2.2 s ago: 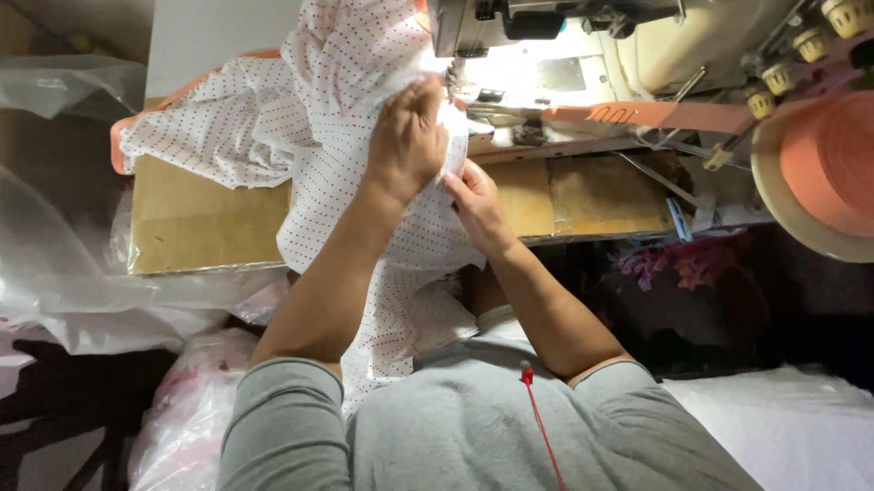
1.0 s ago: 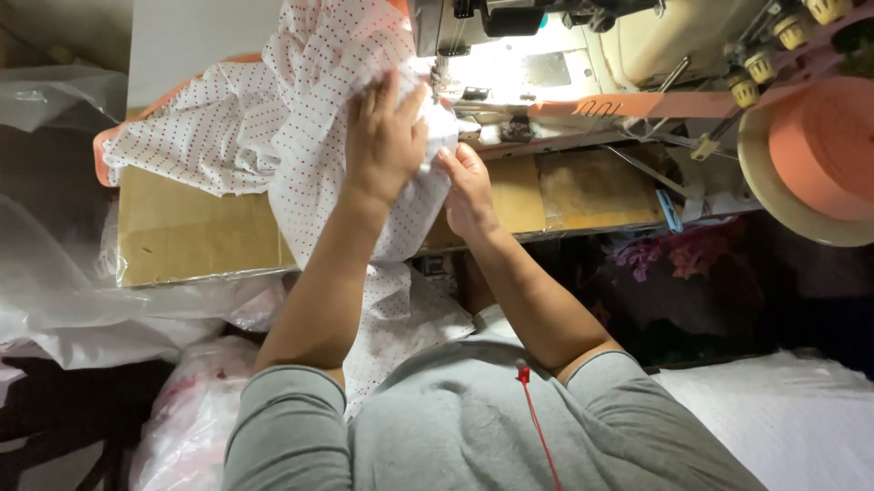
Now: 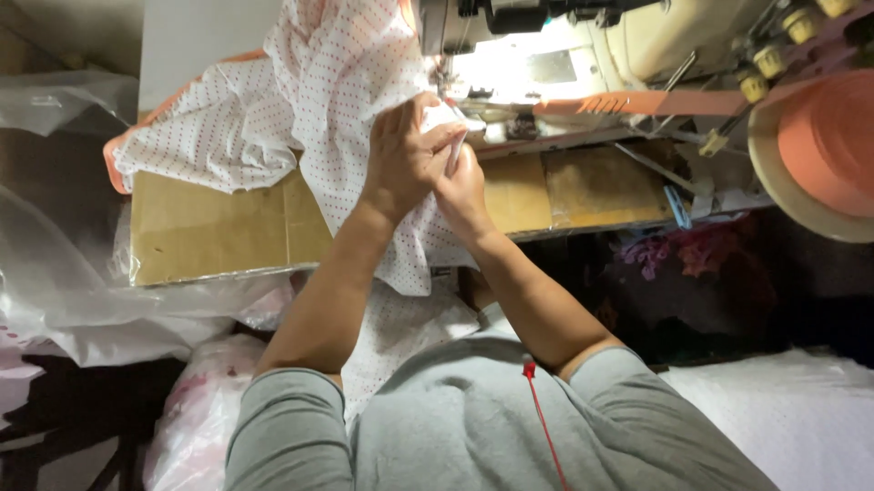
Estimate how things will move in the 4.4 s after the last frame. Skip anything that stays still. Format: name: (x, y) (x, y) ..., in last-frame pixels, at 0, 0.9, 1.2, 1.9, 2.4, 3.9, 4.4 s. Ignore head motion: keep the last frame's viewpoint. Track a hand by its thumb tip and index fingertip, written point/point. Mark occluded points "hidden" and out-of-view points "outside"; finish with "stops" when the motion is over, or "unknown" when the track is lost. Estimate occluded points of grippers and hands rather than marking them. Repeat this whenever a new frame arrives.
white polka-dot fabric piece: (358, 123) (384, 113) (385, 96) (348, 74) (372, 68) (319, 138) (319, 138)
white polka-dot fabric piece: hidden hidden hidden hidden hidden (355, 343) (369, 183)
left hand: (452, 143)/(457, 131) (427, 202)/(441, 177) (361, 129)/(385, 111) (427, 120)/(422, 79) (309, 37)/(309, 34) (343, 329)/(342, 341) (304, 157)/(313, 155)
right hand: (427, 157)/(439, 153) (460, 159)/(457, 166) (455, 152)/(456, 156) (471, 149)/(467, 159) (457, 193)/(451, 205) (381, 355)/(381, 339) (444, 123)/(449, 114)

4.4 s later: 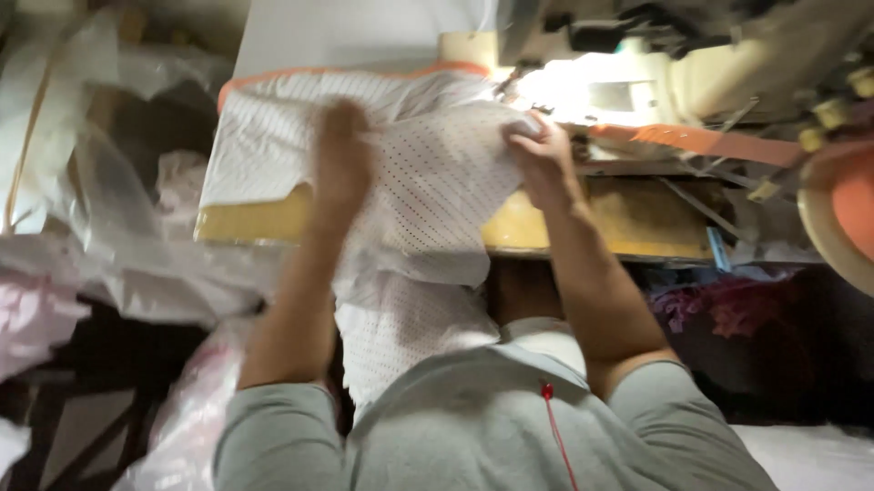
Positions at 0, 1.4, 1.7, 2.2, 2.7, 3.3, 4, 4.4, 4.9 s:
white polka-dot fabric piece: (423, 184) (481, 152) (472, 138) (443, 139) (452, 119) (474, 116) (477, 116) (483, 143) (473, 97)
left hand: (372, 151)/(379, 151) (456, 214)/(455, 210) (432, 121)/(451, 114) (489, 128)/(491, 96) (487, 128)/(490, 126) (506, 156)/(519, 141) (476, 203)/(489, 181) (450, 237)/(464, 217) (492, 134)/(494, 109)
right hand: (500, 140)/(506, 133) (520, 170)/(519, 176) (498, 165)/(501, 168) (508, 160)/(506, 169) (485, 176)/(480, 171) (501, 160)/(499, 166) (507, 164)/(501, 168) (509, 185)/(508, 177) (495, 165)/(490, 161)

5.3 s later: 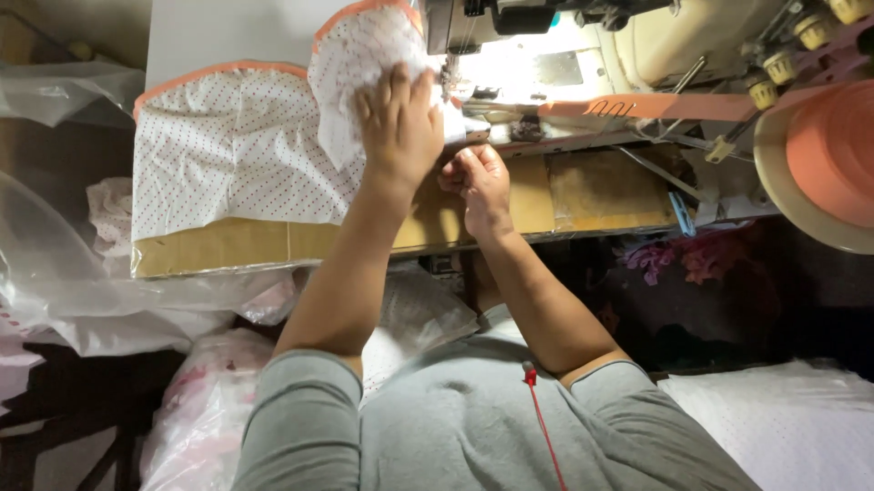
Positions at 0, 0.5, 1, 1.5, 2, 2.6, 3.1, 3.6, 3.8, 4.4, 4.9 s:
white polka-dot fabric piece: (366, 82) (343, 69) (343, 69) (343, 69) (343, 69) (343, 69) (343, 69) hidden hidden hidden hidden
white polka-dot fabric piece: hidden (382, 318) (360, 322) (380, 182) (344, 200) (375, 186) (397, 186) (374, 189) (360, 174) (368, 158) (363, 146)
left hand: (434, 104)/(424, 68) (354, 299)/(356, 288) (338, 312)/(334, 321) (314, 176)/(326, 152) (430, 147)/(434, 118) (435, 135)/(449, 123) (427, 150)/(448, 140) (369, 127)/(399, 100) (435, 144)/(436, 115) (419, 67)/(401, 43) (435, 133)/(438, 116)
right hand: (463, 149)/(462, 160) (448, 282)/(453, 289) (394, 330)/(392, 319) (441, 127)/(448, 128) (438, 172)/(442, 180) (432, 160)/(441, 160) (461, 181)/(457, 185) (447, 152)/(445, 143) (442, 152)/(438, 143) (431, 165)/(424, 157) (447, 161)/(454, 152)

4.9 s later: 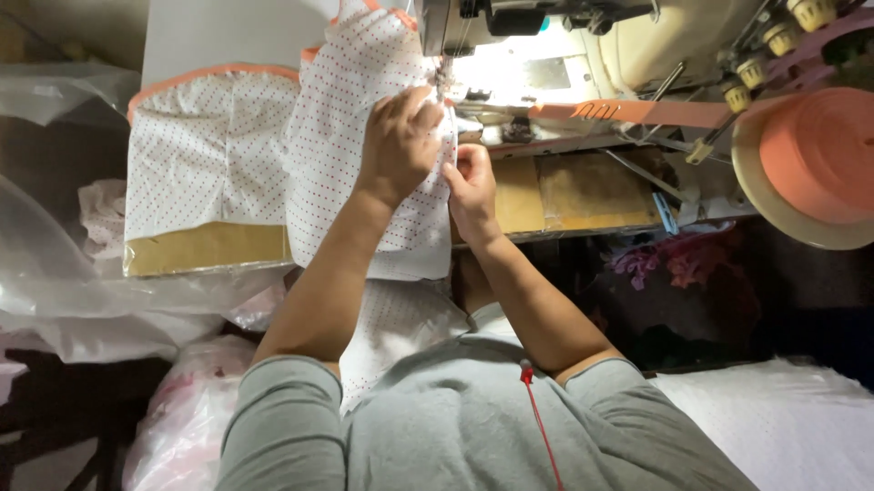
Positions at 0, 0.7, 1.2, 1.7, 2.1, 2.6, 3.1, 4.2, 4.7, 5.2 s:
white polka-dot fabric piece: (362, 150) (375, 138) (393, 165) (394, 170) (397, 175) (398, 144) (375, 99) (342, 35) stops
white polka-dot fabric piece: hidden hidden hidden hidden hidden hidden hidden (361, 336) (375, 308) (337, 293)
left hand: (432, 139)/(436, 123) (435, 155)/(440, 146) (395, 253)/(400, 237) (378, 260)/(397, 246) (366, 257)/(383, 240) (344, 143)/(367, 139) (434, 142)/(431, 112) (339, 338)/(344, 339) (305, 303)/(310, 294) (278, 264)/(277, 256)
right hand: (443, 166)/(450, 158) (440, 185)/(432, 151) (459, 155)/(445, 171) (461, 169)/(447, 173) (440, 198)/(440, 189) (464, 167)/(462, 163) (443, 158)/(444, 164) (383, 332)/(382, 323) (437, 275)/(428, 268) (431, 240)/(421, 229)

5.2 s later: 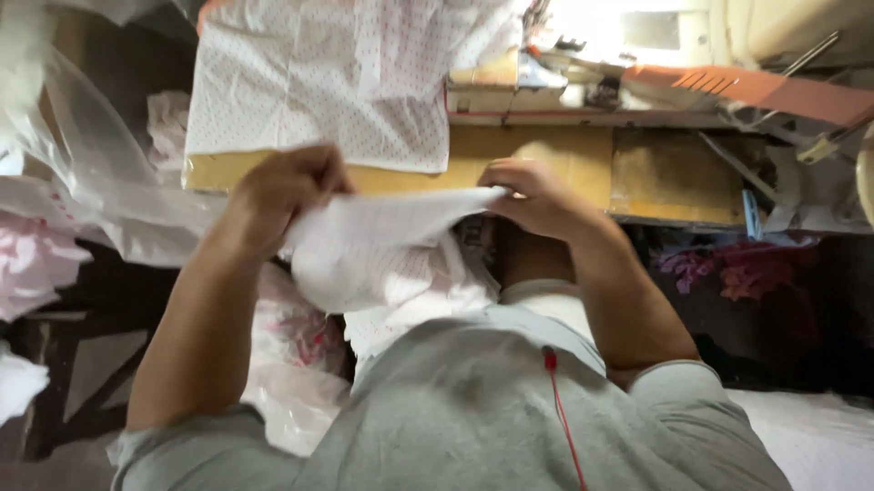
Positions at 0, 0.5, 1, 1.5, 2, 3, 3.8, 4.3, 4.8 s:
white polka-dot fabric piece: (382, 245) (406, 124) (399, 140) (445, 110) (465, 100) (459, 86) (463, 82) (475, 85) (463, 34)
left hand: (328, 206)/(328, 198) (500, 121)/(525, 83) (517, 112)/(519, 76) (510, 45)/(500, 11) (457, 188)/(458, 190) (499, 25)/outside (524, 89)/(536, 77) (470, 169)/(484, 155) (479, 70)/(507, 47)
right hand: (487, 206)/(477, 192) (556, 65)/(561, 47) (500, 136)/(496, 135) (499, 140)/(511, 147) (539, 113)/(535, 121) (524, 102)/(507, 99) (506, 126)/(498, 136) (534, 103)/(528, 108) (502, 107)/(505, 103)

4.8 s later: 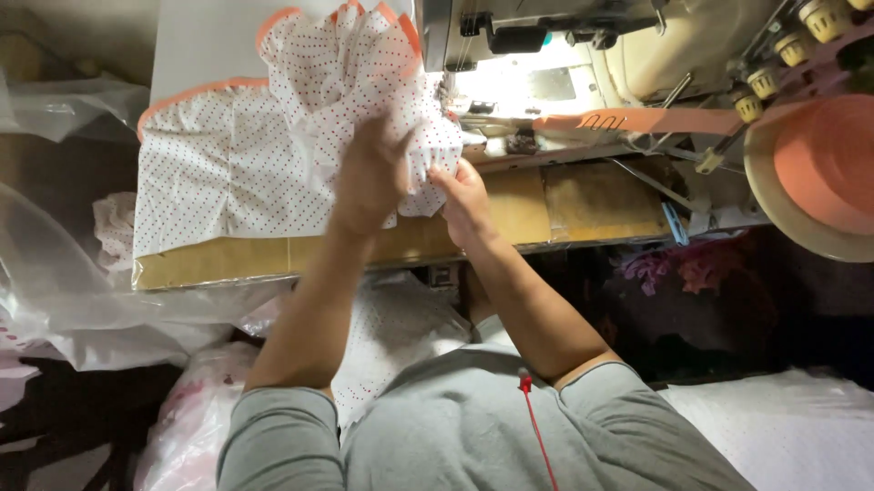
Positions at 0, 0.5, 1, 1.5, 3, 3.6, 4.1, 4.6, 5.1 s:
white polka-dot fabric piece: (382, 109) (353, 102) (282, 186) (309, 63) (309, 63) (309, 63) (309, 63) (309, 63) hidden
white polka-dot fabric piece: hidden hidden hidden (354, 349) (347, 202) (380, 212) (410, 196) (347, 183) (350, 159)
left hand: (399, 141)/(420, 119) (430, 126)/(418, 87) (361, 204)/(366, 182) (338, 340)/(341, 347) (444, 147)/(452, 134) (442, 153)/(454, 135) (368, 194)/(380, 200) (428, 149)/(433, 121) (423, 79)/(399, 43)
right hand: (431, 164)/(434, 160) (442, 156)/(440, 172) (449, 243)/(450, 256) (369, 364)/(374, 342) (422, 166)/(438, 160) (438, 200)/(445, 210) (463, 157)/(467, 164) (440, 157)/(434, 154) (429, 163)/(421, 164)

